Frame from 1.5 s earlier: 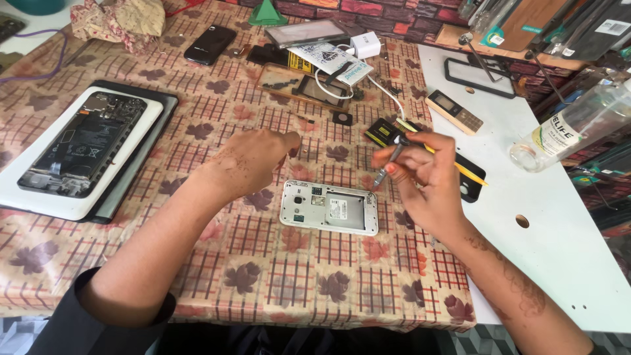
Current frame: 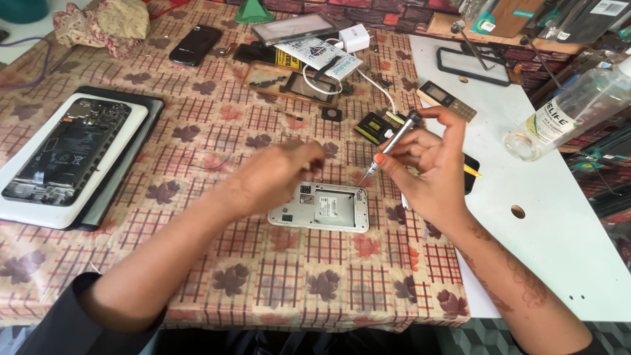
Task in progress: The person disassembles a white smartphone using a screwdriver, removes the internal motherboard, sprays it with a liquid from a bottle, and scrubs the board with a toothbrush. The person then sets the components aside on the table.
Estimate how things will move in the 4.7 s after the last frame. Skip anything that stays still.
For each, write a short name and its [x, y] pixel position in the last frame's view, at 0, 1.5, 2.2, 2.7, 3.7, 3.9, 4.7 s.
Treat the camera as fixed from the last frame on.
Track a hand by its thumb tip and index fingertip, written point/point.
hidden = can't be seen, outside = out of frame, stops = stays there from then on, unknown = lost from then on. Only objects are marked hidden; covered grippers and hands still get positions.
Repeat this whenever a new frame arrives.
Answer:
silver precision screwdriver: [388, 148] [360, 172] [366, 166] [373, 168] [379, 169] [377, 170] [374, 174]
left hand: [303, 172]/[319, 160] [309, 195]/[307, 187] [324, 213]/[331, 206] [326, 210]/[331, 200] [326, 207]/[331, 199] [326, 206]/[331, 197] [311, 198]/[320, 180]
right hand: [382, 155]/[419, 113] [357, 184]/[379, 140] [366, 174]/[399, 132] [370, 180]/[407, 137] [371, 183]/[418, 148] [370, 185]/[416, 152] [370, 187]/[411, 148]

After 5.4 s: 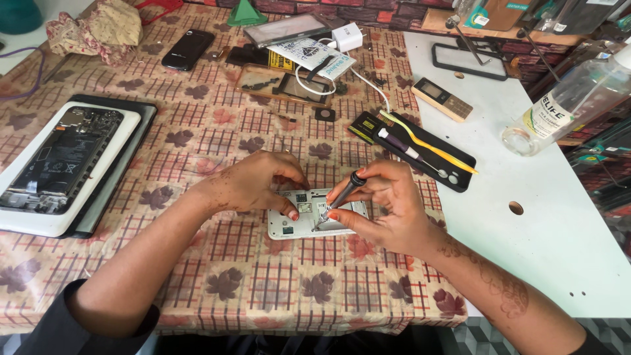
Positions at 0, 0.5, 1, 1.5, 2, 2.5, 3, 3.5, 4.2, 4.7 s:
silver precision screwdriver: [339, 199] [335, 205] [329, 227] [333, 222] [333, 207] [328, 207] [327, 208] [323, 209] [325, 213] [342, 185]
left hand: [293, 222]/[303, 191] [293, 223]/[303, 191] [286, 188]/[290, 179] [251, 162]/[255, 152] [265, 167]/[264, 170] [316, 211]/[327, 200] [309, 195]/[318, 184] [309, 203]/[318, 186] [306, 201]/[318, 185] [306, 202]/[307, 184]
right hand: [339, 216]/[360, 175] [338, 219]/[354, 184] [332, 242]/[340, 218] [325, 240]/[343, 206] [338, 224]/[356, 190] [336, 216]/[350, 189] [336, 218]/[350, 192] [328, 221]/[340, 193] [324, 227]/[344, 197] [337, 198]/[363, 157]

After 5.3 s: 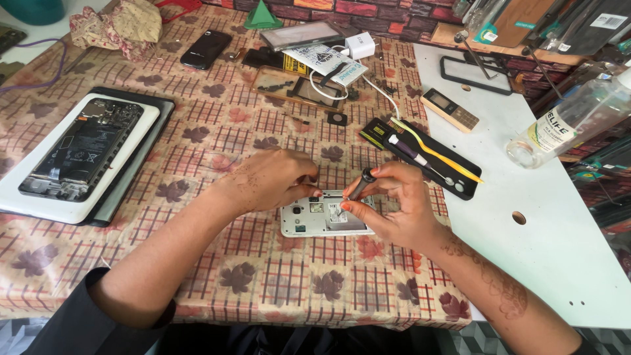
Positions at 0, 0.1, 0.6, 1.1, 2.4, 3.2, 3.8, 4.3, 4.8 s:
white smartphone with back cover off: [328, 213] [328, 213] [329, 213] [324, 196] [325, 195] [323, 195] [322, 195] [323, 194] [333, 200]
silver precision screwdriver: [355, 192] [356, 189] [377, 164] [387, 156] [381, 167] [374, 193] [376, 184] [378, 184] [385, 191]
left hand: [318, 196]/[304, 184] [320, 205]/[312, 184] [307, 240]/[325, 191] [300, 220]/[312, 176] [300, 218]/[312, 173] [298, 218]/[310, 176] [298, 221]/[310, 172] [294, 223]/[306, 171] [305, 229]/[315, 178]
right hand: [351, 206]/[374, 170] [353, 199]/[379, 161] [374, 163]/[391, 138] [384, 158]/[410, 128] [377, 173]/[399, 135] [368, 207]/[373, 187] [383, 192]/[402, 171] [382, 189]/[397, 167] [400, 189]/[419, 176]

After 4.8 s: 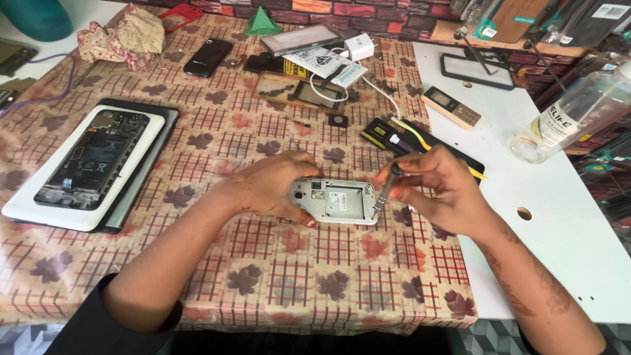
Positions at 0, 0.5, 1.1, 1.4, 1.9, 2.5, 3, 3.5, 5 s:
silver precision screwdriver: [385, 190] [389, 202] [395, 195] [392, 197] [396, 190] [388, 189] [390, 188] [385, 187] [390, 178]
right hand: [400, 189]/[419, 175] [393, 208]/[427, 193] [414, 182]/[429, 179] [406, 187]/[425, 181] [404, 173]/[432, 167] [387, 197]/[407, 171] [388, 194]/[410, 168] [384, 190]/[399, 165] [387, 190]/[404, 156]

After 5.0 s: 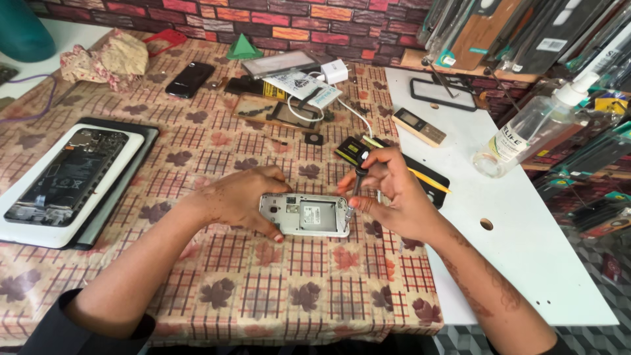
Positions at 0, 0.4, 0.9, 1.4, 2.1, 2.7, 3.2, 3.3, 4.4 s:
white smartphone with back cover off: [305, 215] [305, 214] [304, 216] [303, 233] [299, 235] [308, 235] stops
silver precision screwdriver: [355, 191] [355, 189] [351, 193] [365, 170] [343, 176] [332, 181] [328, 175] [329, 171] [328, 180]
left hand: [275, 246]/[288, 198] [278, 244]/[288, 198] [276, 246]/[289, 198] [265, 211]/[298, 191] [284, 232]/[300, 193] [302, 230]/[308, 178] stops
right hand: [354, 202]/[367, 170] [354, 202]/[366, 172] [349, 202]/[360, 163] [363, 174]/[384, 140] [340, 188]/[357, 138] [333, 195]/[345, 148] [323, 199]/[335, 143] [325, 197]/[335, 139] [320, 197]/[341, 147]

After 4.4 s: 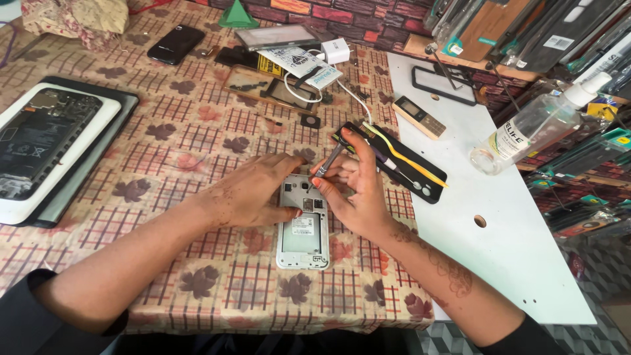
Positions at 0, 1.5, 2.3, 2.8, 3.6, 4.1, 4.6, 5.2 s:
white smartphone with back cover off: [303, 222] [319, 232] [320, 210] [316, 210] [311, 212] stops
silver precision screwdriver: [326, 165] [320, 165] [312, 174] [312, 174] [306, 176] [316, 173] [324, 176] [334, 190]
left hand: [295, 217]/[300, 160] [287, 243]/[313, 167] [308, 241]/[301, 176] [289, 243]/[300, 179] [281, 223]/[284, 198] [285, 202]/[289, 200] [278, 188]/[271, 187] [242, 181]/[242, 179]
right hand: [317, 182]/[344, 130] [319, 179]/[338, 129] [298, 191]/[322, 146] [306, 185]/[329, 136] [298, 197]/[322, 147] [313, 186]/[343, 133] [321, 193]/[340, 143] [329, 202]/[347, 161]

